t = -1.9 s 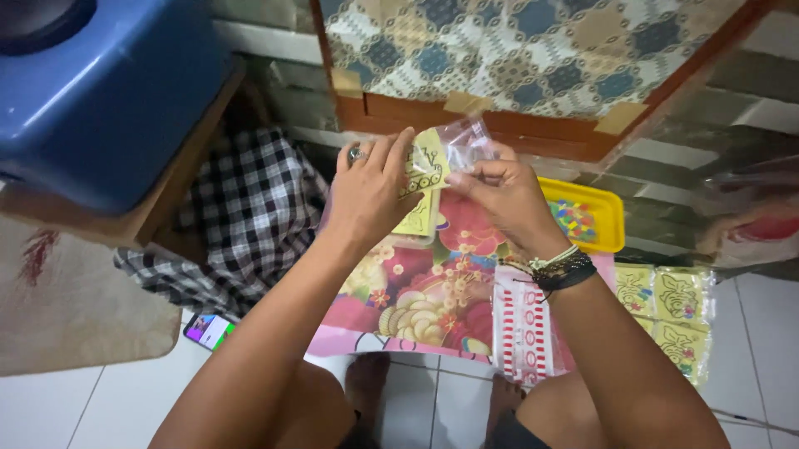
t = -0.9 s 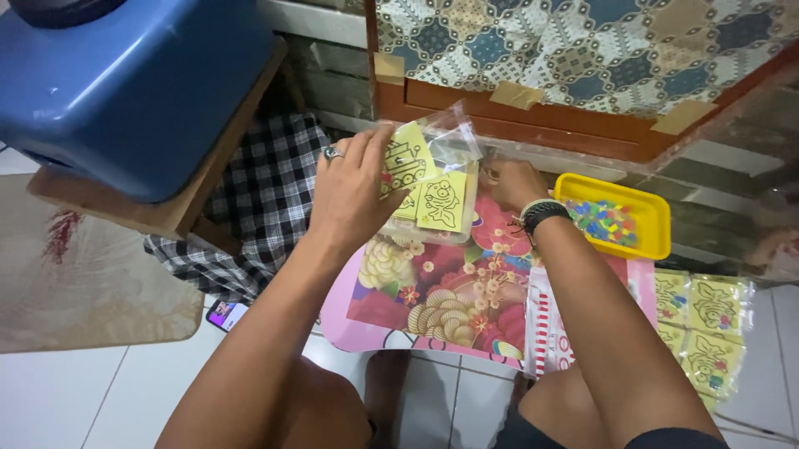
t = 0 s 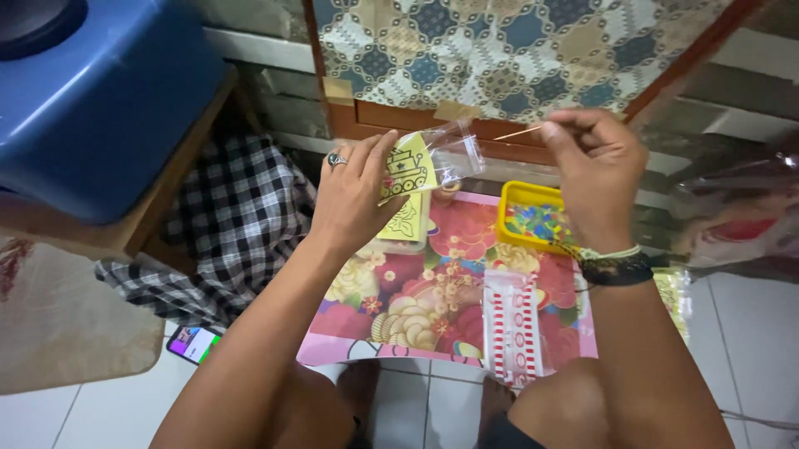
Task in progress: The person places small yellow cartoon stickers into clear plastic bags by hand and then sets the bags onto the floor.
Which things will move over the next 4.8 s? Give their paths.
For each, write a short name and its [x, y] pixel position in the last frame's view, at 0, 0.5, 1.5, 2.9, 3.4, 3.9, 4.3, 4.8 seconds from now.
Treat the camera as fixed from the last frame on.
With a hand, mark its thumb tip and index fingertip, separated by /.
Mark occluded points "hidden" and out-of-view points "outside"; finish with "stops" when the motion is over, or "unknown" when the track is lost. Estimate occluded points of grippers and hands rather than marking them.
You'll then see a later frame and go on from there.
clear bag with yellow tank cartoon card: [411, 166] [508, 189] [552, 197] [523, 158] [505, 223] [508, 227] [509, 255] [514, 250]
left hand: [400, 199]/[396, 133] [496, 221]/[517, 151] [535, 217]/[525, 188] [520, 197]/[501, 176] [510, 196]/[499, 182] [500, 180]/[507, 191] [517, 221]/[518, 213] [525, 228]/[525, 222]
right hand: [546, 127]/[550, 113] [523, 203]/[530, 190] [549, 216]/[553, 202] [588, 163]/[591, 166] [542, 202]/[546, 197] [557, 182]/[547, 173] [552, 195]/[552, 192] [562, 191]/[556, 200]

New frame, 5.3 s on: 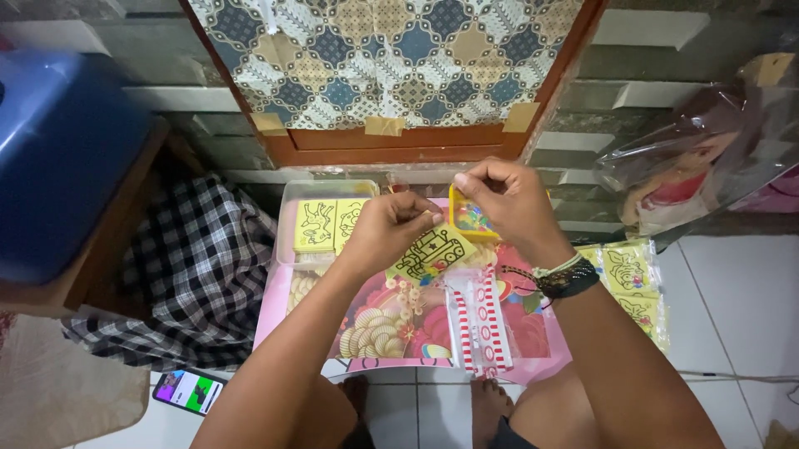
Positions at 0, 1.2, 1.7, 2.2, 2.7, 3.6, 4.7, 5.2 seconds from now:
clear bag with yellow tank cartoon card: [432, 253] [426, 213] [423, 214] [430, 208] [445, 214] [634, 264] [607, 372] [647, 370]
left hand: [437, 223]/[439, 217] [416, 190]/[429, 169] [415, 198]/[420, 165] [408, 200]/[411, 185] [415, 201]/[414, 197] [430, 206]/[434, 195] unknown
right hand: [459, 182]/[458, 192] [463, 178]/[470, 161] [455, 194]/[457, 170] [462, 201]/[460, 187] [467, 196]/[472, 183] [653, 264]/[659, 263] [587, 374]/[609, 374] [579, 273]/[581, 255]

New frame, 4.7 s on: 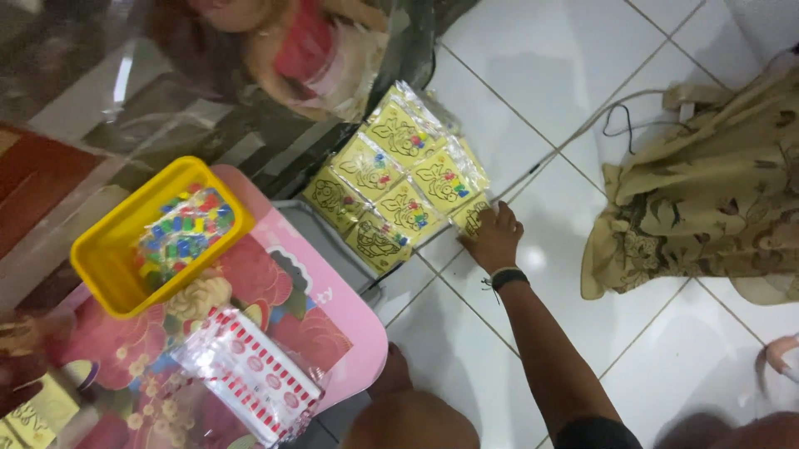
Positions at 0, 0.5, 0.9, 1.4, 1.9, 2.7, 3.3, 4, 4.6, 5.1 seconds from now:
clear bag with yellow tank cartoon card: [476, 220] [466, 239] [466, 239] [466, 239] [466, 239] [466, 239] [466, 239] [466, 239] [466, 239] hidden
yellow fish cartoon card: [44, 409] [44, 409] [44, 409] [44, 409] [44, 409] [44, 409] [44, 409] [44, 409] [74, 350] outside
clear plastic bag: hidden hidden hidden [260, 320] [48, 440] outside outside outside outside outside
right hand: [461, 236]/[479, 219] [291, 230]/[281, 202] [235, 292]/[223, 293] [229, 291]/[227, 290] [5, 425]/[17, 426] outside outside outside [129, 366]/[95, 353] outside

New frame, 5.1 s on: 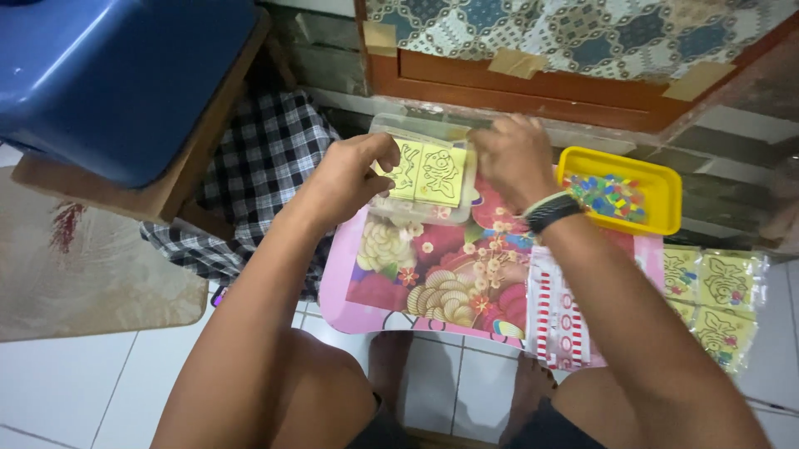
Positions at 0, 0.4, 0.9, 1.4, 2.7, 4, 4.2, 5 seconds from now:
yellow fish cartoon card: [511, 150] [628, 108] [646, 163] [661, 195] [582, 201] [548, 231] [554, 236] [609, 157]
clear plastic bag: [399, 200] [459, 213] [555, 222] [579, 238] [553, 222] [557, 218] [563, 224] [626, 158]
left hand: [390, 182]/[390, 165] [452, 198]/[459, 174] [553, 215]/[566, 193] [574, 224]/[607, 163] [536, 207]/[559, 149] [570, 211]/[582, 140] [577, 216]/[596, 137] [583, 167]/[576, 149]
right hand: [484, 151]/[477, 146] [667, 133]/[692, 91] [702, 177]/[710, 167] [717, 197]/[719, 186] [629, 187]/[629, 186] [597, 215]/[600, 182] [604, 217]/[607, 194] [686, 172]/[692, 174]

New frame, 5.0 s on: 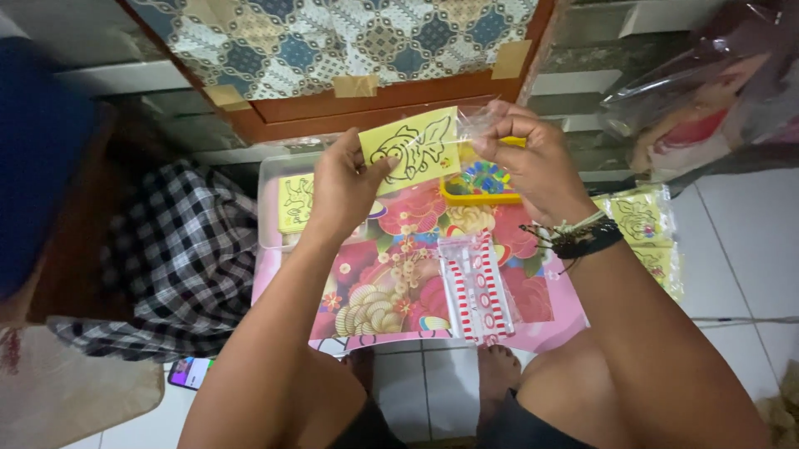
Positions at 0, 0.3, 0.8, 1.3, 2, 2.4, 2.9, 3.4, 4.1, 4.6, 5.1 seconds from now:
yellow fish cartoon card: [411, 150] [409, 154] [376, 161] [363, 161] [370, 153] [384, 165] [399, 161] [384, 156] [390, 160] [395, 172] [379, 164]
clear plastic bag: [426, 146] [424, 151] [391, 157] [379, 155] [385, 148] [399, 162] [411, 157] [397, 152] [402, 158] [405, 171] [393, 162]
strip of colourful paint pods: hidden hidden hidden hidden [486, 113] [468, 148] [439, 156] [386, 159] [386, 184] [385, 198] [375, 198]
left hand: [398, 164]/[385, 151] [385, 162]/[381, 142] [356, 168]/[350, 152] [343, 167]/[336, 152] [357, 162]/[349, 142] [364, 171]/[357, 150] [384, 170]/[374, 154] [384, 166]/[375, 152] [380, 160]/[379, 154] [364, 166]/[372, 169] [365, 166]/[367, 155]
right hand: [473, 144]/[480, 144] [491, 135]/[493, 139] [510, 173]/[505, 174] [496, 180]/[492, 172] [487, 121]/[485, 101] [457, 156]/[457, 142] [457, 158]/[457, 142] [420, 147]/[411, 141] [412, 187]/[402, 172] [397, 214]/[390, 161] [412, 210]/[406, 189]

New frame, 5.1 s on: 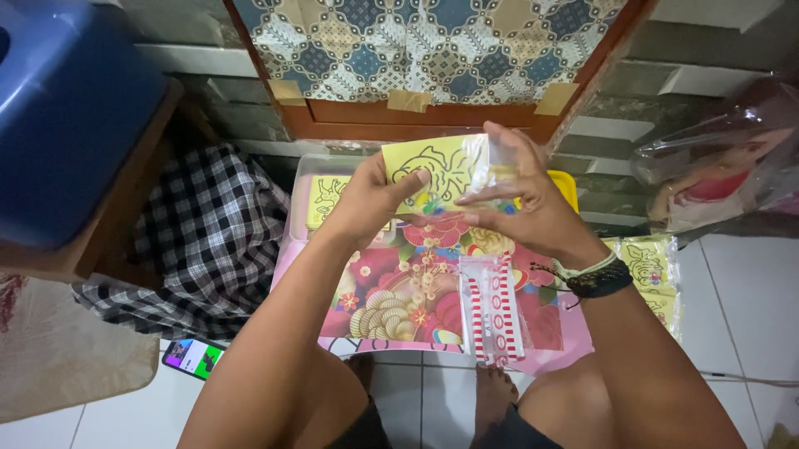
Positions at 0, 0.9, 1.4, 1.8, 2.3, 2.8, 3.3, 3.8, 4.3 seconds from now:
yellow fish cartoon card: [437, 175] [454, 189] [435, 186] [312, 148] [267, 155] [281, 155] [288, 153] [346, 159] [449, 176]
clear plastic bag: [451, 175] [466, 189] [447, 186] [327, 143] [281, 151] [294, 150] [303, 148] [363, 155] [467, 177]
strip of colourful paint pods: [428, 206] [440, 186] [418, 191] [301, 163] [256, 172] [272, 169] [278, 167] [331, 170] [434, 182]
wooden toothpick: hidden hidden hidden hidden hidden [406, 162] [406, 159] [479, 141] [514, 188]
left hand: [424, 174]/[424, 164] [439, 183]/[439, 178] [416, 181]/[415, 183] [297, 153]/[297, 145] [255, 163]/[256, 156] [268, 162]/[270, 151] [276, 162]/[278, 150] [331, 164]/[334, 154] [437, 173]/[436, 164]
right hand: [464, 222]/[461, 202] [464, 214]/[466, 184] [457, 206]/[449, 193] [432, 169]/[431, 161] [415, 187]/[416, 184] [417, 159]/[418, 164] [420, 153]/[422, 150] [504, 141]/[505, 134] [511, 193]/[517, 184]

